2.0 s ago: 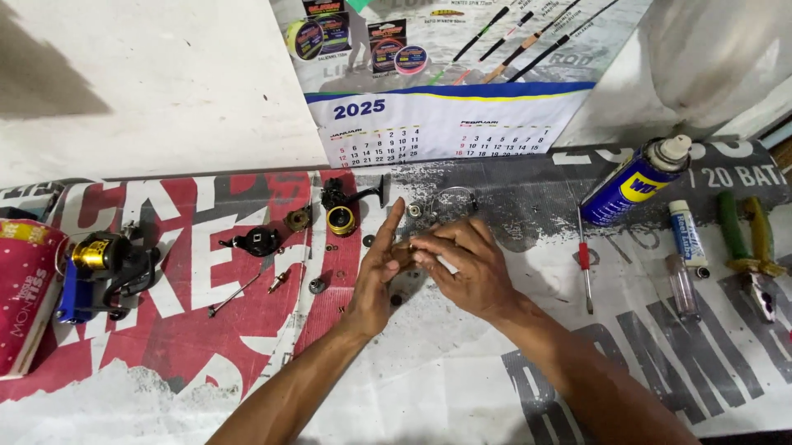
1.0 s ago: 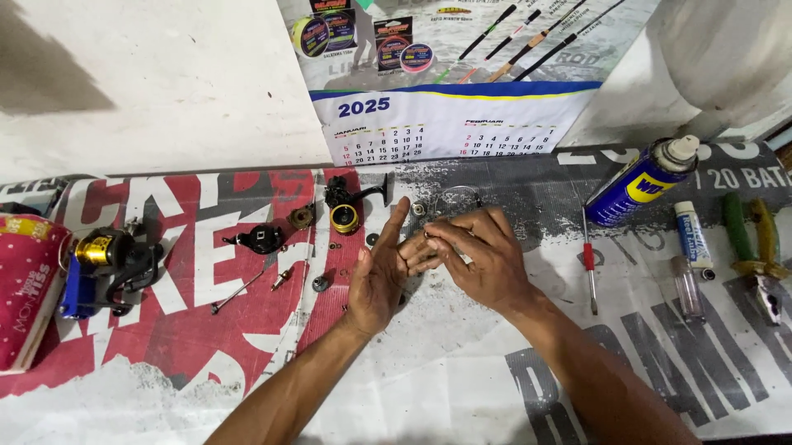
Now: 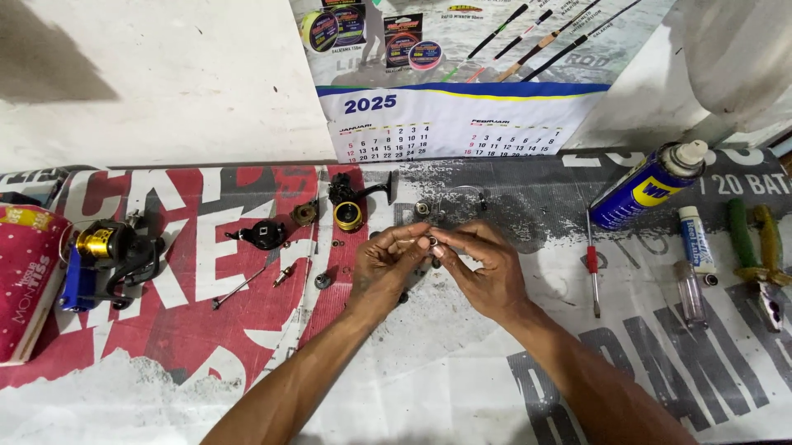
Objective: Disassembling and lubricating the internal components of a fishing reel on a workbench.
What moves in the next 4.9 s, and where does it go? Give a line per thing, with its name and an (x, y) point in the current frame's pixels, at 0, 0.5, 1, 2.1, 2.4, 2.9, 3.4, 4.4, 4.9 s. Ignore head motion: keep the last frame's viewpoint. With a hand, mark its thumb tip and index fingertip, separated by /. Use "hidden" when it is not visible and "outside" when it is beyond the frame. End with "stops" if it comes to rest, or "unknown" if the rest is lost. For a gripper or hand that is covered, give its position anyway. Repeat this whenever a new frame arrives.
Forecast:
left hand: (429, 243)/(426, 224) (428, 251)/(420, 219) (428, 253)/(407, 209) (422, 263)/(405, 207) (424, 262)/(408, 211) (424, 264)/(406, 209) (399, 258)/(396, 201) (413, 247)/(435, 234) (432, 248)/(436, 245)
right hand: (440, 246)/(434, 228) (442, 249)/(433, 234) (433, 256)/(424, 240) (427, 270)/(417, 249) (430, 267)/(421, 252) (431, 262)/(423, 247) (446, 249)/(443, 226) (448, 248)/(441, 232) (445, 253)/(433, 229)

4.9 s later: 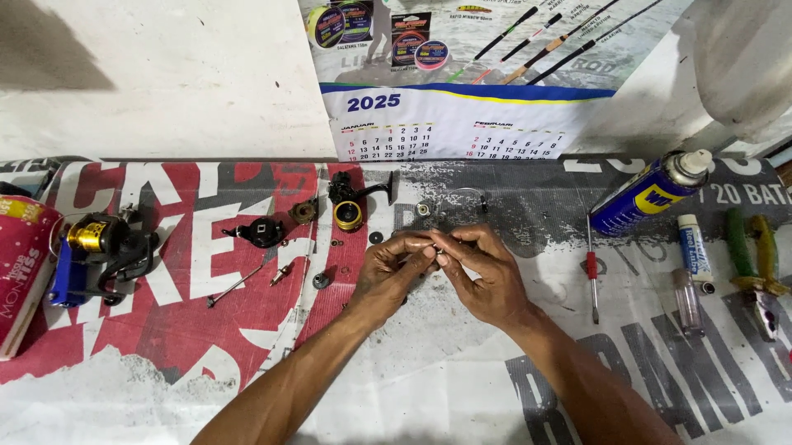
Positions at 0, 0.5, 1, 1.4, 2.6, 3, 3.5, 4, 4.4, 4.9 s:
small silver ball bearing: (437, 250) hidden hidden hidden (416, 230) (399, 220) (400, 222) (423, 236) (420, 235) (399, 218)
red-handled screwdriver: (592, 265) (592, 265) (592, 265) (592, 265) hidden (591, 261) (473, 253) (454, 252) (470, 252) (590, 268)
left hand: (436, 250)/(440, 247) (427, 248)/(438, 254) (415, 235)/(423, 238) (428, 226)/(467, 222) (414, 228)/(408, 231) (395, 221)/(394, 225) (397, 225)/(397, 222) (426, 243)/(420, 216) (423, 243)/(412, 206) (392, 221)/(406, 213)
right hand: (448, 255)/(437, 231) (437, 263)/(429, 238) (433, 281)/(427, 256) (440, 287)/(437, 267) (543, 267)/(557, 260) (578, 267)/(588, 254) (482, 262)/(465, 241) (455, 260)/(448, 240) (473, 261)/(465, 244) (594, 276)/(590, 265)

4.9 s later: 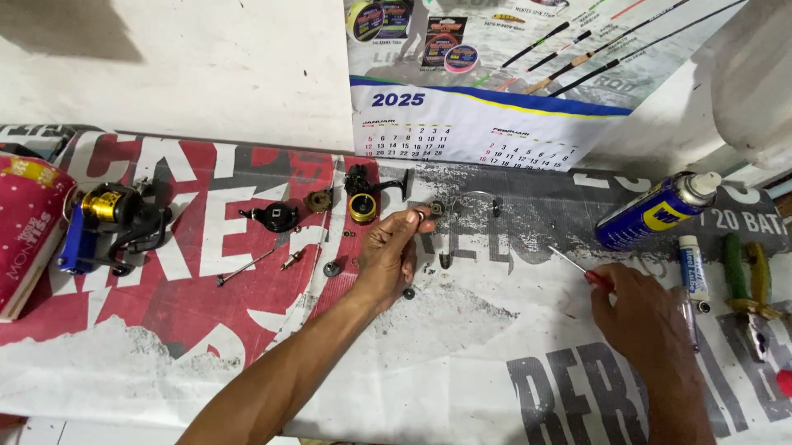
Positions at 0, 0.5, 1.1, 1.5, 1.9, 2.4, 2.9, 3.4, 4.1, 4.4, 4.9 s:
small silver ball bearing: (420, 215) (429, 226) (438, 243) (445, 238) (448, 241) (453, 243) (453, 245) (456, 243) (462, 243) (461, 243) (447, 256)
red-handled screwdriver: (596, 279) (582, 271) (586, 275) stops
brass pinion gear shaft: (292, 260) (292, 260) (292, 260) (292, 260) (292, 260) (292, 260) (292, 260) (292, 260) (295, 259) (297, 259) (351, 270)
left hand: (413, 217)/(426, 211) (422, 223)/(428, 232) (441, 233)/(443, 239) (443, 237)/(442, 232) (443, 244)/(447, 238) (446, 244)/(448, 244) (444, 244)/(447, 247) (448, 242)/(448, 245) (301, 265)/(306, 245) (297, 270)/(288, 262) (353, 275)/(357, 264)
right hand: (600, 288)/(596, 277) (580, 280)/(583, 262) (523, 270)/(528, 245) (452, 245)/(445, 223) (455, 245)/(453, 230) (452, 248)/(453, 233) (459, 250)/(456, 233) (460, 246)/(458, 232) (462, 250)/(467, 236) (463, 251)/(467, 238) (447, 258)/(447, 247)

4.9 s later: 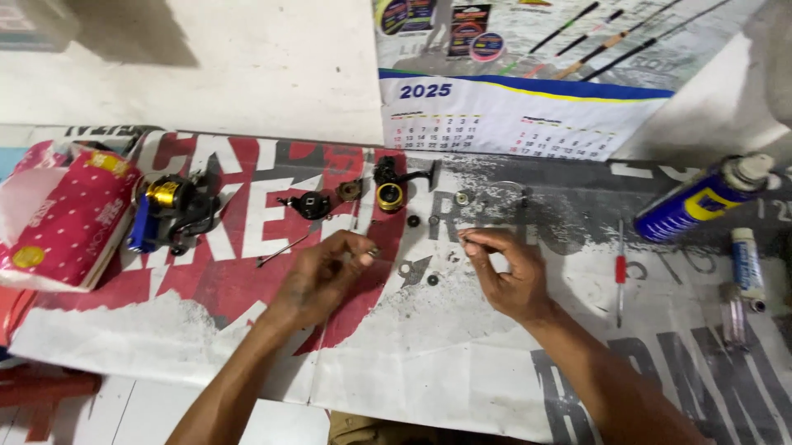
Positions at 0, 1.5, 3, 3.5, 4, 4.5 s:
small silver ball bearing: (464, 241) (474, 228) (470, 244) (471, 248) (472, 254) (469, 259)
brass pinion gear shaft: (371, 253) (389, 198) (462, 249) (464, 251) (466, 253) (464, 258)
left hand: (372, 257)/(376, 247) (392, 191)/(398, 193) (460, 253)/(462, 243) (465, 256)/(467, 244) (462, 259)/(470, 246) (460, 261)/(466, 254)
right hand: (464, 243)/(464, 233) (473, 233)/(474, 220) (492, 245)/(479, 238) (482, 250)/(473, 236) (483, 257)/(477, 241) (477, 262)/(470, 250)

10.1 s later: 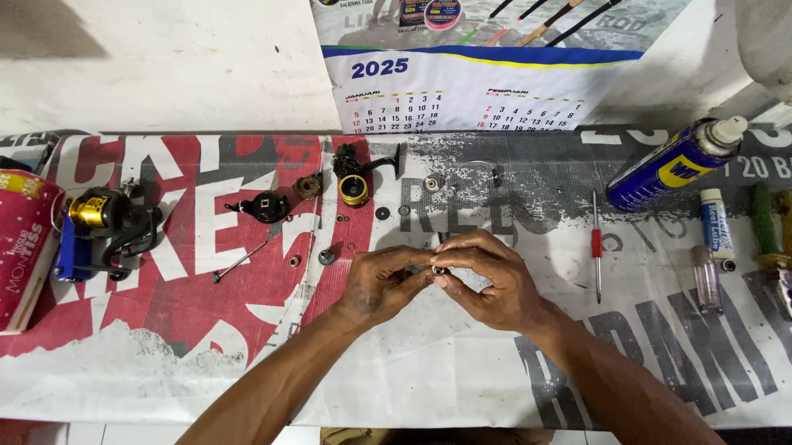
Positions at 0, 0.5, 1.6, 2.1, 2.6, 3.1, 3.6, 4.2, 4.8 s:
small silver ball bearing: (439, 271) (441, 267) (444, 250) stops
brass pinion gear shaft: (438, 271) (440, 267) (439, 251) (443, 254) stops
left hand: (436, 264)/(438, 255) (433, 263)/(436, 254) (428, 248)/(428, 248) (438, 256)/(439, 247) (431, 259)/(434, 250) (429, 255)/(435, 244) (436, 260)/(440, 260) stops
right hand: (442, 274)/(434, 260) (446, 273)/(441, 256) (454, 255)/(448, 234) (446, 258)/(441, 237) (447, 261)/(445, 243) (447, 258)/(445, 239) (450, 257)/(442, 240) (459, 246)/(447, 233) (452, 245)/(441, 232)

